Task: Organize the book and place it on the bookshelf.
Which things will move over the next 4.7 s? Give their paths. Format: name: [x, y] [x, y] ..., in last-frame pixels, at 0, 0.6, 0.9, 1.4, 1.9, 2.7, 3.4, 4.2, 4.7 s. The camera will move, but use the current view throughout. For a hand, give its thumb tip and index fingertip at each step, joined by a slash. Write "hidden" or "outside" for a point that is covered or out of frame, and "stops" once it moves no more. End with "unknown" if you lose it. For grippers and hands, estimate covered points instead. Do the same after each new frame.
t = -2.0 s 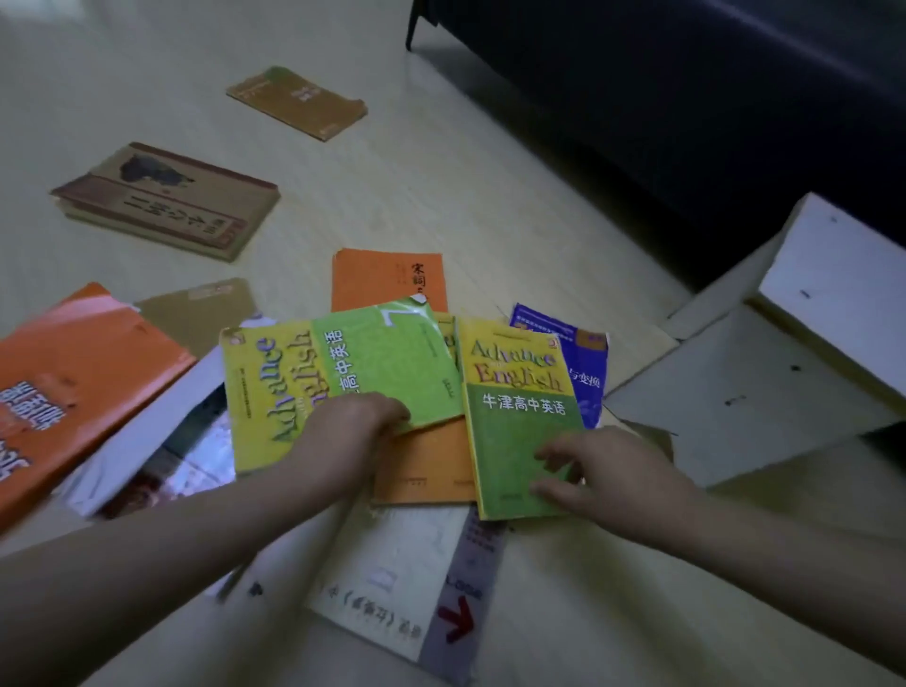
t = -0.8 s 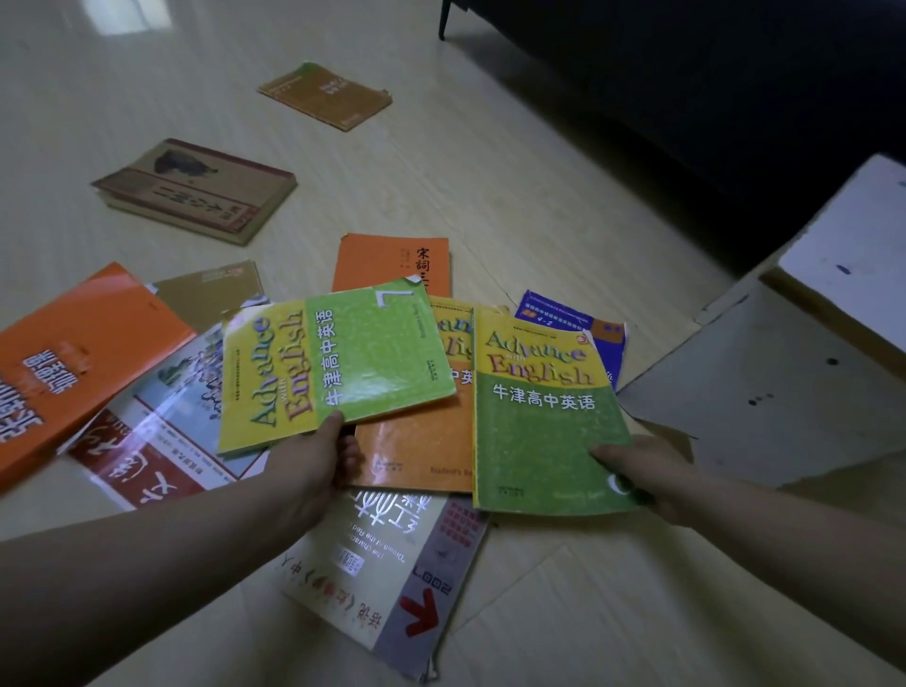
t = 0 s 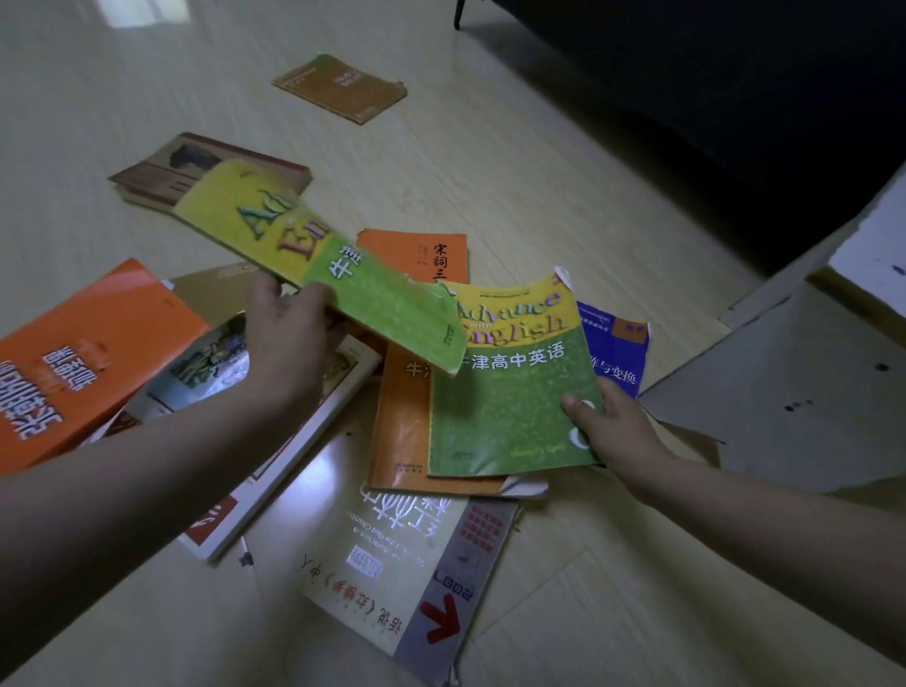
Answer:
light green and yellow English textbook 7: [323, 265] [440, 339] [444, 359] [487, 351] [468, 385] [462, 387] [465, 387] [616, 468] [801, 556]
dark green and yellow English textbook 8: [512, 380] [467, 470] [467, 470] [467, 470] [467, 470] hidden hidden hidden outside
orange and yellow English textbook: [403, 425] hidden hidden hidden hidden hidden hidden hidden [872, 428]
left hand: [327, 291]/[318, 264] [367, 329]/[385, 307] [389, 333]/[411, 309] [414, 327]/[429, 325] [401, 394]/[404, 385] [392, 377]/[400, 374] [403, 377]/[422, 365] [541, 467]/[524, 428] [646, 520]/[645, 481]
right hand: [561, 394]/[560, 380] [560, 382]/[545, 388] [537, 373]/[525, 399] [559, 364]/[545, 360] [554, 426]/[531, 402] [534, 446]/[529, 425] [510, 419]/[507, 420] [635, 562]/[632, 496] [764, 637]/[786, 607]

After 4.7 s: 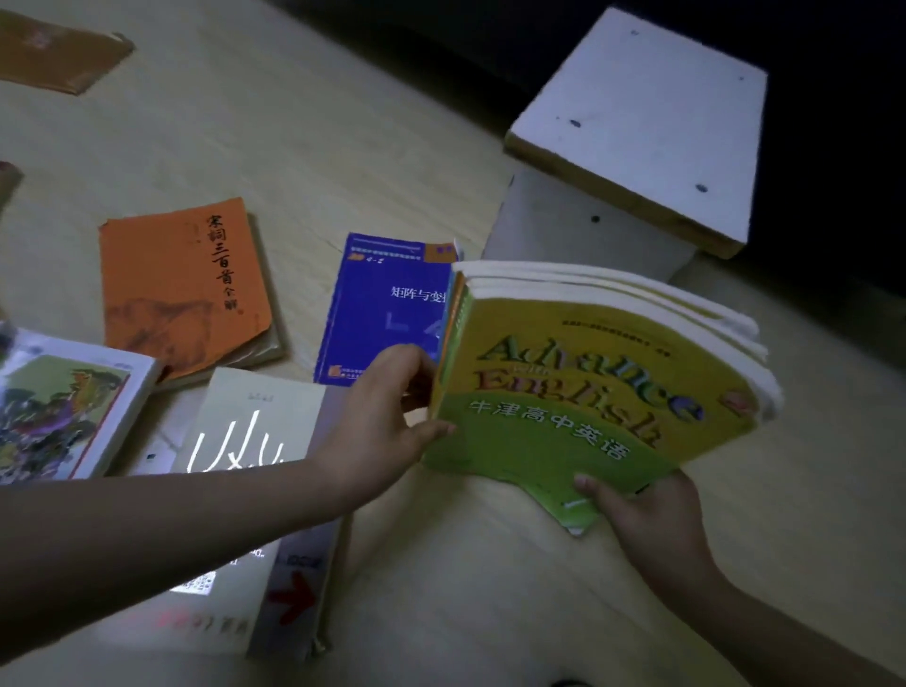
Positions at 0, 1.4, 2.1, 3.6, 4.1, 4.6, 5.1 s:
light green and yellow English textbook 7: [580, 404] outside outside outside outside outside outside
dark green and yellow English textbook 8: [602, 290] outside hidden hidden hidden hidden hidden
orange and yellow English textbook: [602, 275] outside outside hidden hidden hidden hidden
left hand: [452, 425]/[438, 390] [725, 427]/[739, 384] outside outside outside outside outside
right hand: [577, 481]/[587, 450] [843, 501]/[864, 485] outside outside outside outside outside

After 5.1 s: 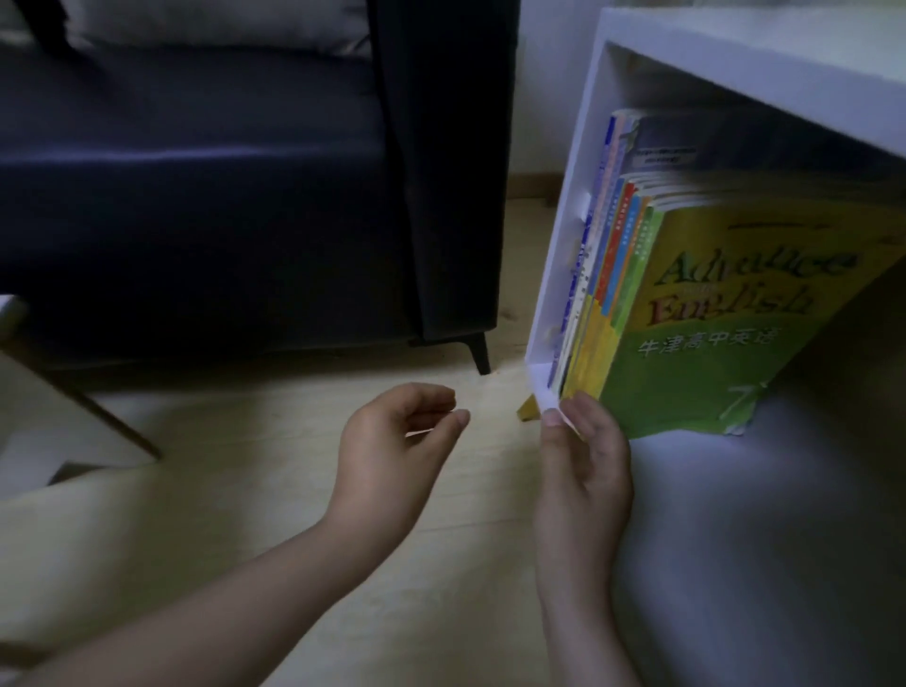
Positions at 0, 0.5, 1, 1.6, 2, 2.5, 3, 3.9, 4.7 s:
left hand: [462, 411]/[458, 392] [15, 508]/[15, 469] unknown
right hand: [554, 415]/[571, 390] [104, 469]/[134, 401] unknown

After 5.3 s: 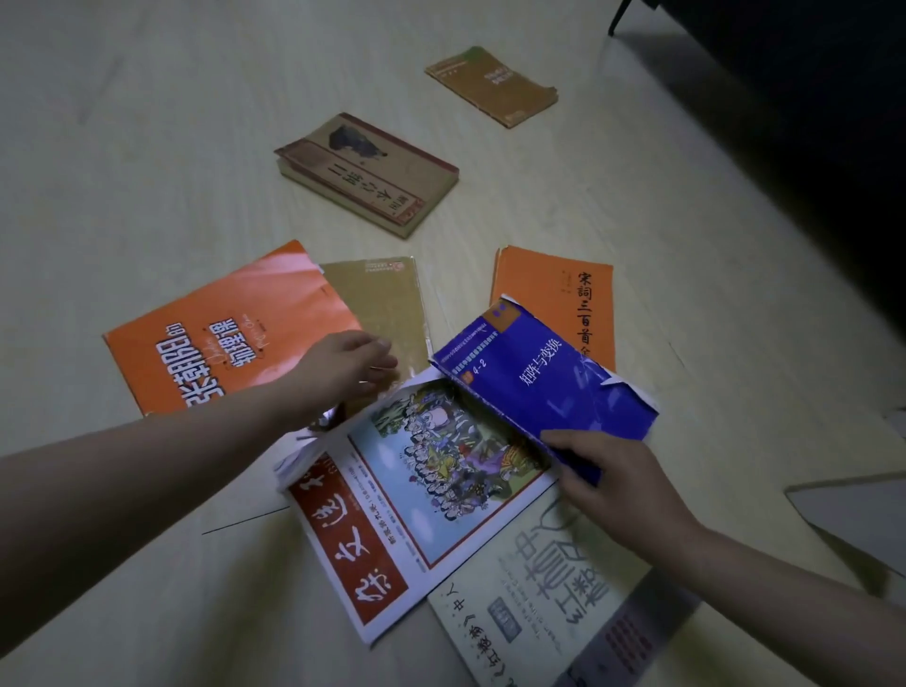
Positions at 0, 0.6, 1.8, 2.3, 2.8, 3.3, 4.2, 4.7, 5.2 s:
blue math textbook: [545, 382] [537, 411] [610, 502] stops
tan math textbook 4-5: [379, 312] [371, 322] [392, 304] [545, 404] [518, 400] [520, 448] [524, 445] [491, 450] [491, 450]
left hand: [387, 344]/[393, 351] [375, 364]/[350, 340] [391, 324]/[406, 317] [505, 447]/[536, 434] [481, 409]/[459, 368] [452, 375]/[473, 365] [474, 336]/[458, 308] [474, 245]/[468, 239] [522, 157]/[515, 142]
right hand: [555, 464]/[540, 430] [506, 442]/[502, 405] [533, 406]/[527, 382] [649, 374]/[615, 400] [601, 390]/[609, 349] [564, 399]/[554, 320] [539, 333]/[553, 296] [543, 227]/[567, 219] [554, 218]/[569, 209]

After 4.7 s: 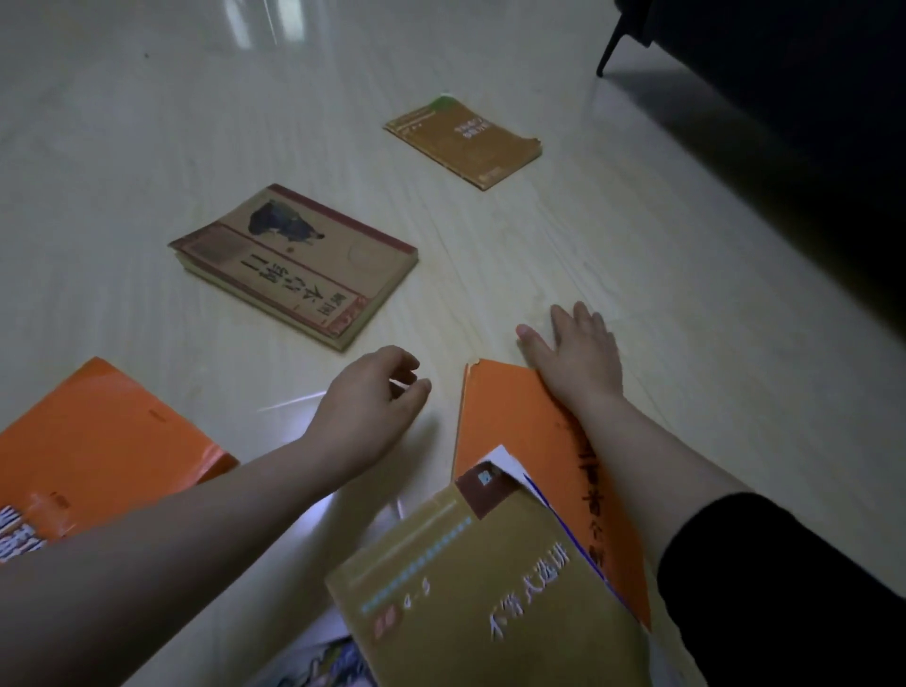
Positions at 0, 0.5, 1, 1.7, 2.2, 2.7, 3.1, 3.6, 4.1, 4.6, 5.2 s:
tan math textbook 4-5: [495, 595] [495, 595] [495, 595] [495, 595] [495, 595] [495, 595] [495, 595] [495, 595] [402, 451] [400, 336] [395, 159]
brown math textbook 4-4 with green corner: [463, 142] [463, 142] [463, 142] [477, 190] [501, 294] [530, 460] outside [519, 660] [502, 680] [545, 661] [400, 340]
left hand: [426, 374]/[421, 359] [497, 232]/[488, 212] [517, 222]/[492, 174] [478, 230]/[476, 240] [477, 337]/[461, 346] [502, 636]/[505, 593] [396, 681]/[374, 659] outside outside outside/[465, 681] [243, 386]/[265, 333]
right hand: [527, 328]/[559, 308] [540, 317]/[561, 296] [538, 318]/[561, 294] [537, 319]/[562, 297] [606, 316]/[611, 292] [659, 526]/[641, 487] outside/[662, 654] [649, 627]/[617, 593] [590, 679]/[622, 631] [649, 681]/[646, 633] [471, 397]/[474, 359]

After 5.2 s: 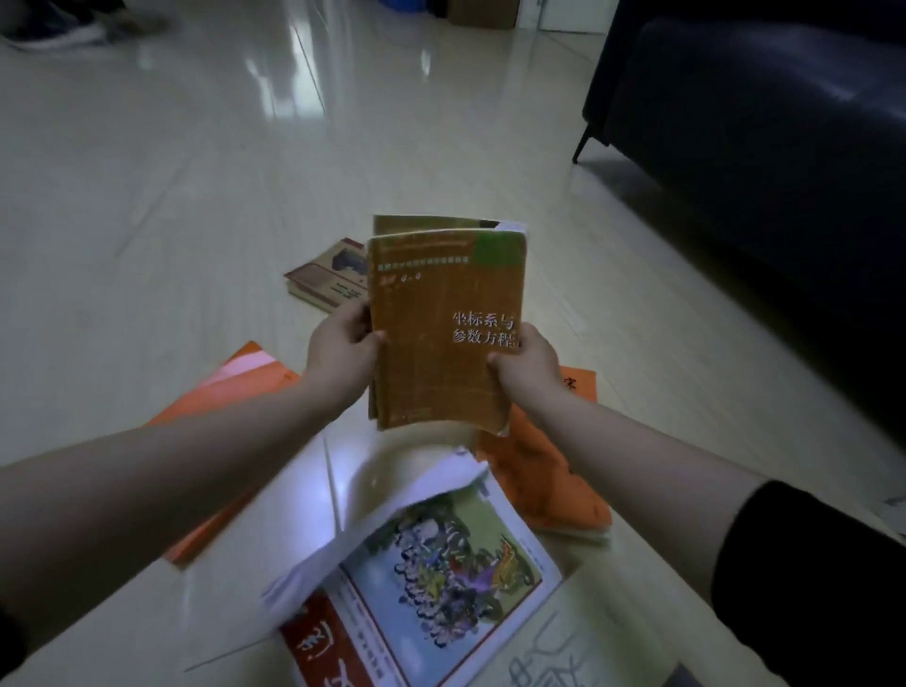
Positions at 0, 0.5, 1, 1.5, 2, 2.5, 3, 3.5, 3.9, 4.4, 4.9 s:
brown math textbook 4-4 with green corner: [444, 330] [408, 352] [426, 320] [516, 494] [472, 598] [447, 606] [425, 590] [430, 597] [427, 595] [420, 606] [469, 546]
illustrated magazine with red title band: [425, 581] [425, 581] [425, 581] [425, 581] [425, 581] [425, 581] [425, 581] [425, 581] outside [322, 685] [460, 478]
left hand: [385, 331]/[397, 305] [361, 338]/[358, 317] [365, 312]/[367, 293] [430, 465]/[415, 461] [382, 591]/[383, 599] [361, 637]/[358, 643] [335, 572]/[314, 583] [372, 566]/[351, 523] [396, 546]/[361, 519] [406, 555]/[377, 519] [484, 509]/[490, 456]
right hand: [492, 350]/[493, 332] [444, 362]/[458, 337] [484, 314]/[483, 310] [554, 432]/[537, 417] [485, 495]/[480, 454] [536, 525]/[525, 504] [496, 491]/[477, 469] [502, 503]/[486, 472] [506, 505]/[500, 487] [478, 518]/[477, 424] [510, 531]/[513, 492]

